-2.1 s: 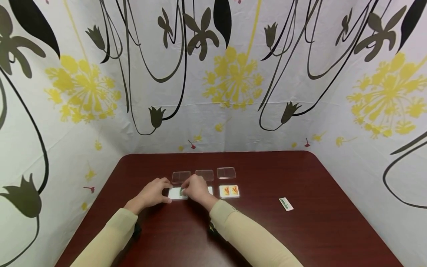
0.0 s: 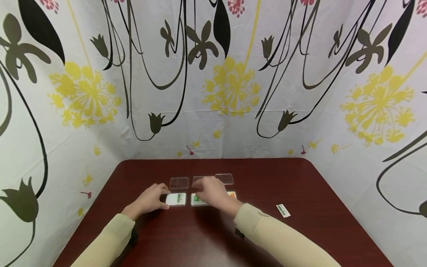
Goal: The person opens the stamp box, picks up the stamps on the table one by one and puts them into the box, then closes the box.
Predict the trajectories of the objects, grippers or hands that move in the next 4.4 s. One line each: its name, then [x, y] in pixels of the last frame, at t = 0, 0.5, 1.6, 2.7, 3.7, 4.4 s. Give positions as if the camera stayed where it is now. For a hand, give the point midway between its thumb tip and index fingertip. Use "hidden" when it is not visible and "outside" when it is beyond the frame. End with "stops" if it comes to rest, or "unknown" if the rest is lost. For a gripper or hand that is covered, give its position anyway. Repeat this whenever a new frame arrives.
white stamp with dark green print: [283, 211] [283, 211] [282, 209] [281, 208] [281, 210] [273, 207]
right hand: [198, 191] [225, 202] [284, 207] [282, 207] [283, 211] [276, 205]

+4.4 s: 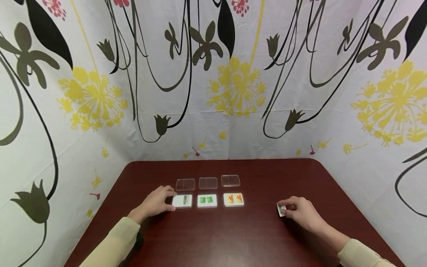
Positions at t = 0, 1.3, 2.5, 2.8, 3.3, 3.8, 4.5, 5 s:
white stamp with dark green print: [281, 210] [228, 192] [180, 195] [177, 196] stops
right hand: [284, 207] [231, 191] [183, 192] [181, 193] [181, 195] [180, 196] [181, 197] [186, 193]

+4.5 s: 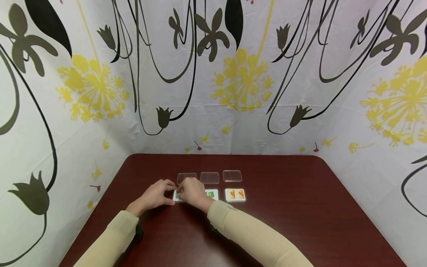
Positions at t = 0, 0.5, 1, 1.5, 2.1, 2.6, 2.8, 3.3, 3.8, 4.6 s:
left hand: [180, 196] [181, 195] [184, 195] [185, 196] [185, 195] [183, 181] [185, 176] [185, 178] [185, 179] [186, 182]
right hand: [182, 192] [188, 188] [191, 196] [188, 195] [189, 193] [194, 178] [195, 178] [196, 179] [197, 179] [198, 183]

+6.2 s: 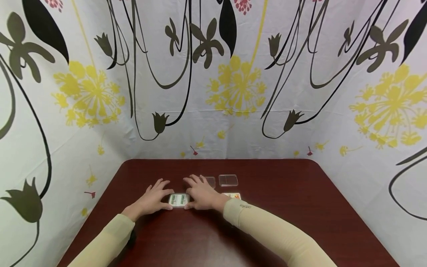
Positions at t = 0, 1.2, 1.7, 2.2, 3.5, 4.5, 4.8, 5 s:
left hand: [178, 200] [178, 200] [178, 200] [177, 193] [203, 180] [204, 183] stops
right hand: [190, 202] [190, 204] [189, 202] [191, 194] [216, 182] stops

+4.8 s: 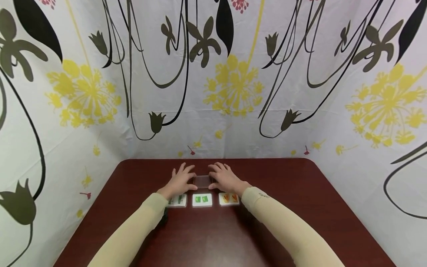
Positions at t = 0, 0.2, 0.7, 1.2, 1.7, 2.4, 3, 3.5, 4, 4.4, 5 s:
clear plastic box lid: [203, 182] [202, 182] [201, 188] [201, 199] [201, 200] [200, 200] [201, 201] stops
left hand: [201, 183] [200, 184] [199, 191] [199, 200] [200, 202] [199, 201] [199, 201] [203, 191] [220, 175] [222, 176] [224, 180]
right hand: [212, 182] [211, 183] [211, 190] [212, 199] [211, 200] [211, 201] [211, 201] [217, 188] [229, 176] [234, 176] [234, 179]

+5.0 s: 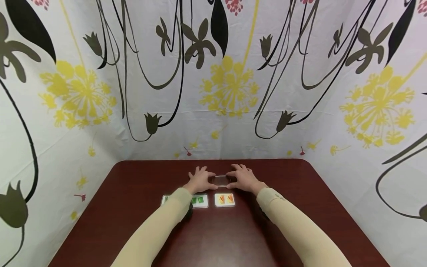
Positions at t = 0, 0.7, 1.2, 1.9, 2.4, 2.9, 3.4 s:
clear plastic box lid: [221, 181] [220, 181] [221, 182] [224, 190] [224, 198] stops
left hand: [220, 181] [219, 181] [220, 183] [222, 193] [223, 200] stops
right hand: [230, 180] [229, 180] [231, 182] [234, 192] [233, 199] stops

